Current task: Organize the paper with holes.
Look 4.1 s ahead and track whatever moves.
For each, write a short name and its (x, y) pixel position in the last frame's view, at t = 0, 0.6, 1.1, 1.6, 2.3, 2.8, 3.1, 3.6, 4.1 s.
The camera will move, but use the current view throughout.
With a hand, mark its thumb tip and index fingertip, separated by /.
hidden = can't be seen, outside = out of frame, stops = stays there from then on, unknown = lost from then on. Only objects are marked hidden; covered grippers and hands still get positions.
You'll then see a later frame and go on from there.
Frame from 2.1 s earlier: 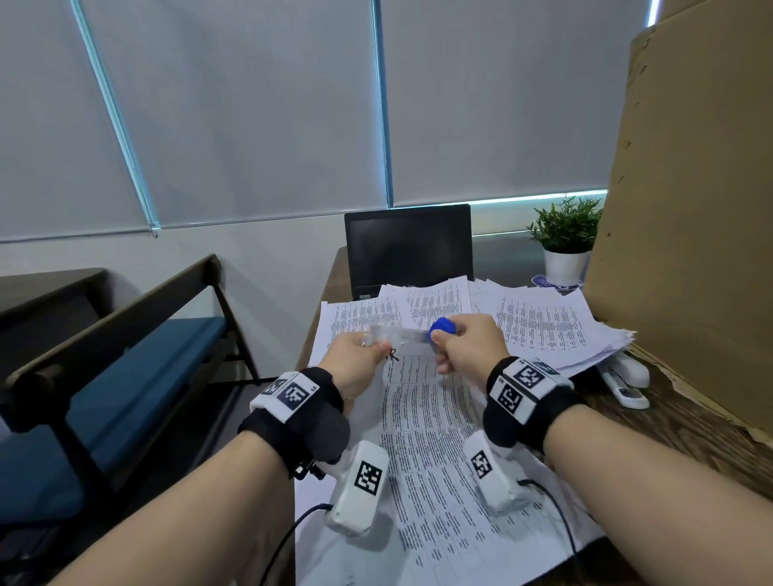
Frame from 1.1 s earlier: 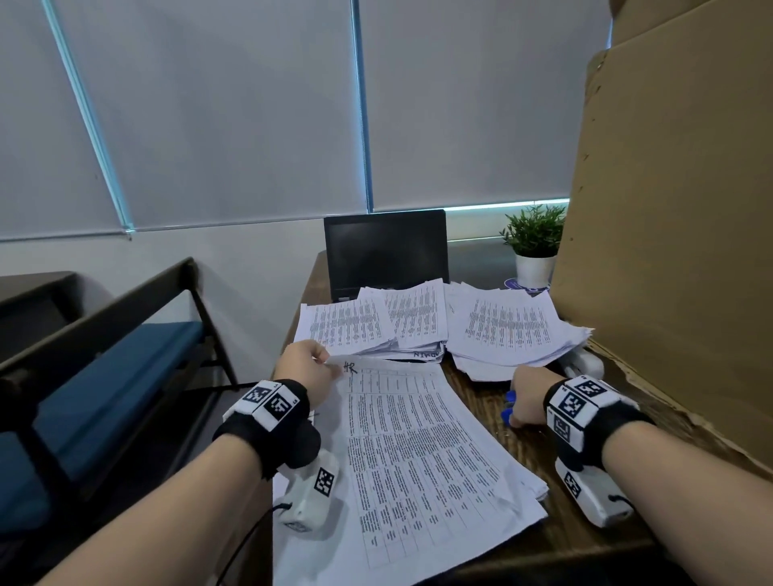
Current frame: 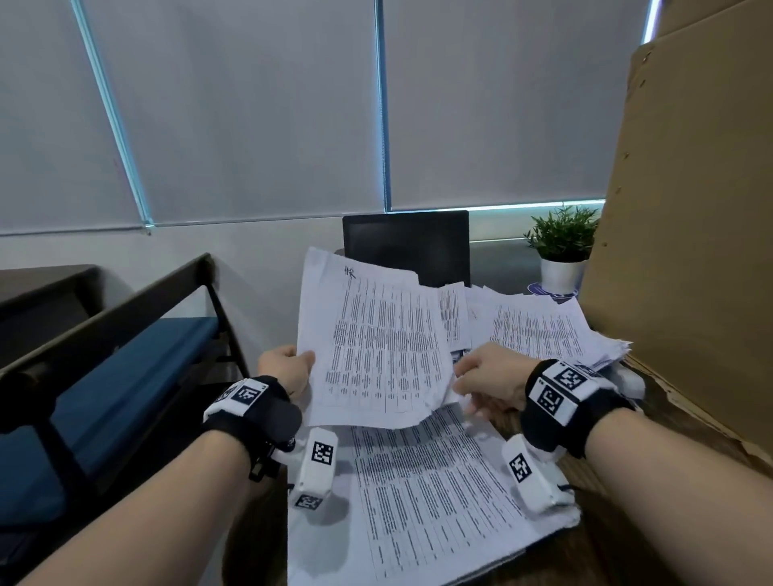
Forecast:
printed paper set marked HR: (374, 344) (347, 300) (372, 274) (388, 337) (348, 307) (365, 325) stops
thin printed paper set: (417, 483) (417, 483) (417, 483) (417, 483) (417, 483) (417, 483) (417, 483) (415, 466) (424, 460)
left hand: (312, 357)/(317, 362) (308, 322)/(317, 312) (313, 321)/(320, 312) (345, 387)/(336, 381) (302, 336)/(305, 334) (326, 383)/(317, 376) (338, 414)/(321, 393) (348, 391)/(347, 390) (372, 380)/(386, 376)
right hand: (462, 395)/(455, 387) (411, 343)/(407, 344) (429, 286)/(435, 282) (460, 391)/(459, 367) (407, 341)/(409, 342) (433, 384)/(450, 384) (445, 437)/(456, 408) (448, 444)/(466, 424) (523, 402)/(520, 395)

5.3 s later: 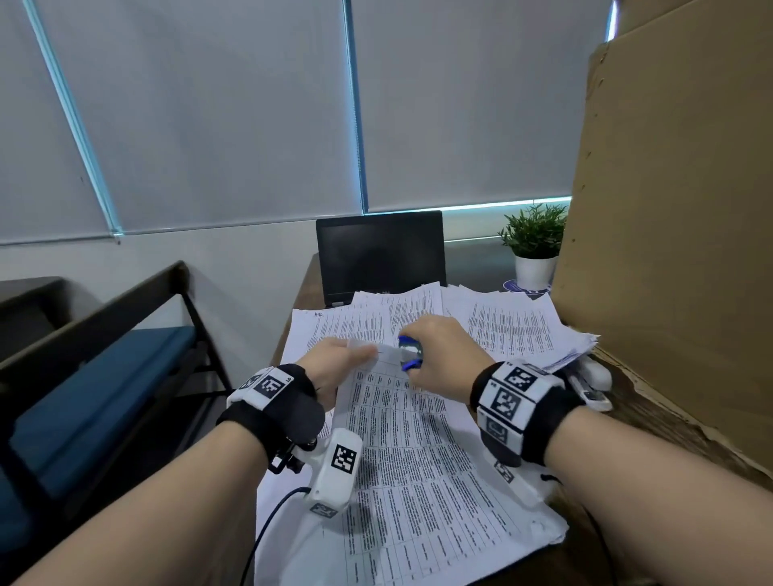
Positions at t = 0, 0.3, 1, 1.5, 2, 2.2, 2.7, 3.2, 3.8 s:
blue staple remover: (411, 353) (387, 353) (394, 353) (495, 373) (517, 396) (472, 391) (454, 350) (451, 356) (469, 335)
thin printed paper set: (411, 457) (411, 458) (404, 461) (414, 467) (417, 467) (417, 456) (411, 411) (409, 415) (413, 320)
left hand: (374, 356)/(378, 366) (369, 347)/(374, 365) (370, 350)/(379, 362) (372, 350)/(371, 368) (376, 363)/(376, 373) (348, 356)/(358, 363) (333, 349)/(341, 346) (330, 328)/(342, 334) (371, 329)/(365, 335)
right hand: (409, 365)/(411, 357) (381, 362)/(391, 357) (387, 353)/(386, 357) (491, 376)/(499, 377) (510, 417)/(521, 399) (463, 394)/(465, 383) (449, 353)/(446, 350) (448, 359)/(444, 354) (461, 337)/(467, 345)

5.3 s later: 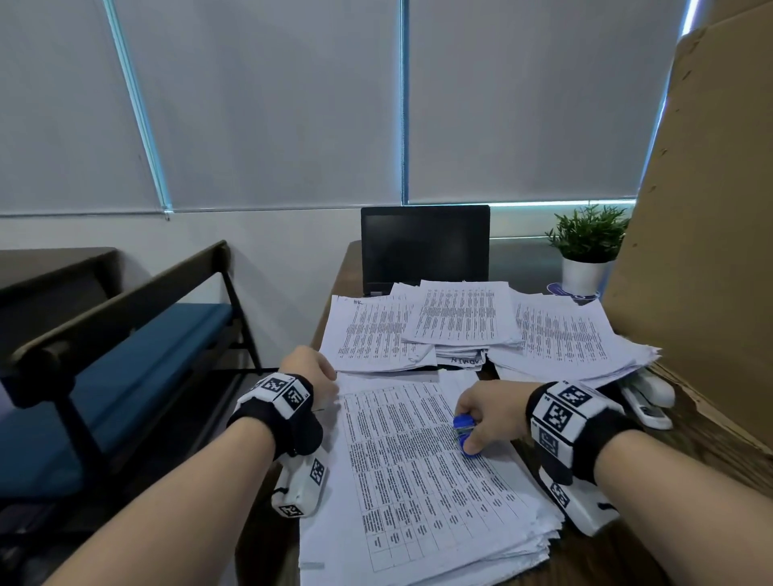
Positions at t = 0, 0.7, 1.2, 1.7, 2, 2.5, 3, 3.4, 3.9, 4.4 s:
blue staple remover: (465, 434) (468, 435) (450, 395) (403, 359) (402, 361) (408, 349) (412, 361) (416, 366) (438, 364) (510, 371)
thick printed paper set: (413, 453) (415, 456) (417, 445) (423, 447) (422, 447) (419, 447) (415, 450) (414, 449) (424, 440) (434, 445)
left hand: (331, 388)/(334, 384) (325, 393)/(326, 390) (355, 368)/(351, 355) (372, 352)/(382, 357) (376, 353)/(382, 359) (394, 347)/(389, 352) (387, 351)/(386, 356) (397, 351)/(392, 354) (401, 345)/(390, 351) (406, 356)/(394, 355)
right hand: (461, 447)/(460, 426) (465, 448)/(459, 420) (441, 411)/(447, 394) (396, 364)/(402, 357) (399, 362)/(399, 352) (406, 361)/(404, 341) (407, 356)/(396, 362) (417, 360)/(406, 367) (435, 357)/(426, 368) (511, 372)/(510, 372)

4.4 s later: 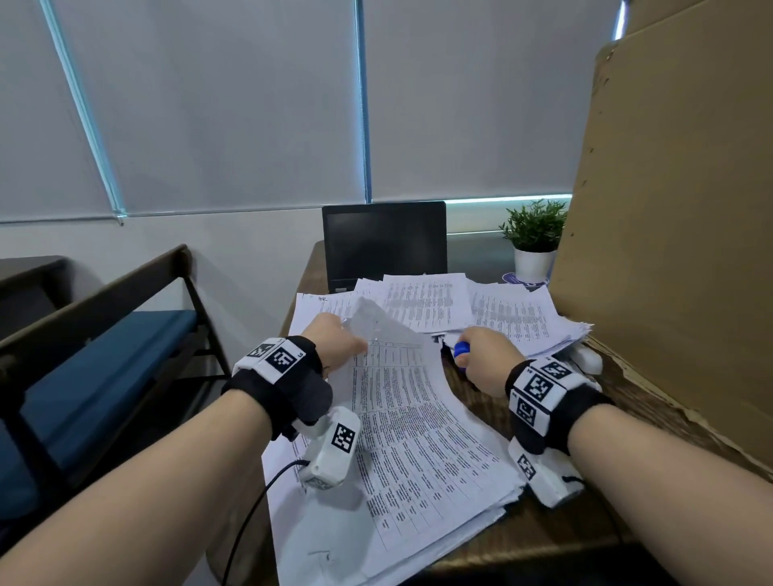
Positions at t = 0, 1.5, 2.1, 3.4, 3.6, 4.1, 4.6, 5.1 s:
blue staple remover: (461, 352) (384, 340) (382, 339) (524, 403) (530, 416) (530, 416) hidden hidden
thick printed paper set: (401, 429) (405, 430) (401, 429) (418, 426) (413, 413) (381, 296) (378, 332) (378, 344)
left hand: (367, 343)/(355, 344) (359, 341)/(365, 344) (369, 339)/(370, 352) (362, 356)/(353, 357) (353, 342)/(352, 341) (312, 211)/(304, 215) (322, 280)/(311, 280) (349, 269)/(353, 270)
right hand: (463, 353)/(463, 353) (380, 349)/(379, 336) (379, 347)/(377, 333) (530, 406)/(533, 399) (477, 377)/(480, 335) (435, 240)/(445, 217) (440, 315)/(433, 300) (375, 266)/(373, 252)

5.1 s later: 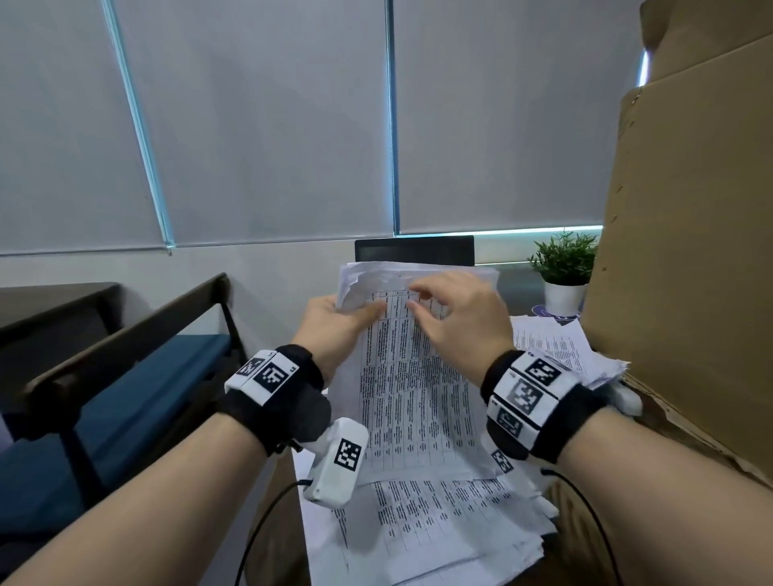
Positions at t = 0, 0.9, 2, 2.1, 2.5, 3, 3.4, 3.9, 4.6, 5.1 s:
blue staple remover: hidden hidden hidden hidden (560, 444) (547, 418) (534, 424) (531, 421) (447, 332) (426, 325)
thick printed paper set: (411, 377) (411, 385) (422, 405) (423, 404) (431, 418) (426, 415) (427, 418) (422, 420) (427, 416) (425, 412)
left hand: (385, 304)/(388, 306) (393, 307)/(397, 303) (412, 311)/(409, 313) (414, 311)/(409, 319) (424, 327)/(420, 330) (413, 328)/(411, 331) (413, 332)/(413, 327) (401, 326)/(401, 328) (414, 319)/(405, 327) (419, 309)/(413, 317)
right hand: (409, 302)/(407, 289) (405, 302)/(402, 316) (441, 330)/(440, 338) (471, 346)/(470, 353) (550, 458)/(553, 438) (553, 427)/(544, 413) (540, 449)/(526, 413) (527, 441)/(528, 410) (430, 341)/(446, 338) (420, 334)/(420, 324)

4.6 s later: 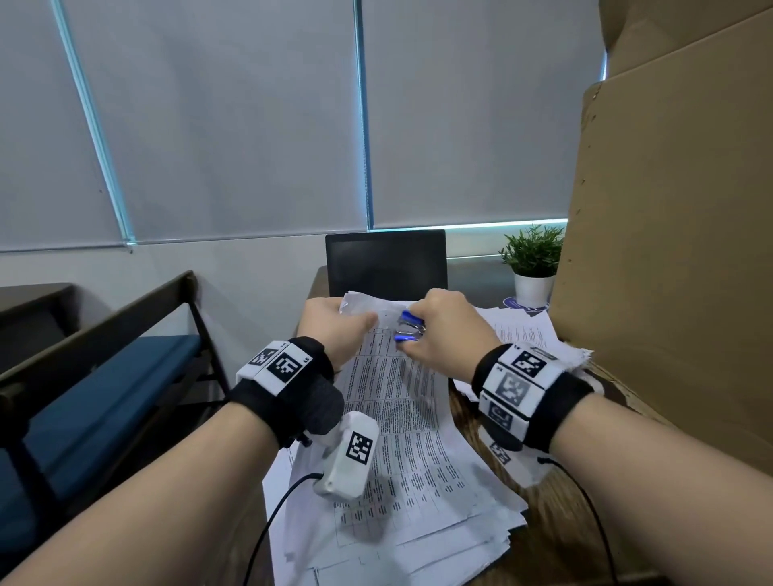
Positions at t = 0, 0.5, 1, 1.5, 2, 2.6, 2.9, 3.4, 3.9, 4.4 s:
blue staple remover: (409, 327) (388, 320) (396, 326) (408, 319) (416, 328) (537, 426) (531, 414) (526, 420) hidden hidden
thick printed paper set: (393, 413) (390, 409) (391, 409) (394, 408) (398, 410) (409, 427) (404, 430) (405, 412) (371, 326) (372, 350)
left hand: (378, 315)/(370, 323) (382, 305)/(377, 313) (371, 313)/(376, 317) (376, 311)/(381, 314) (367, 316)/(371, 316) (402, 337)/(391, 338) (382, 338)/(378, 334) (356, 333)/(354, 322) (329, 284)/(308, 279) (317, 303)/(308, 302)
right hand: (395, 337)/(412, 333) (385, 330)/(385, 319) (387, 338)/(396, 330) (398, 325)/(397, 327) (411, 325)/(403, 330) (538, 446)/(539, 421) (526, 430)/(534, 410) (452, 373)/(457, 344) (415, 293)/(419, 270) (425, 328)/(423, 320)

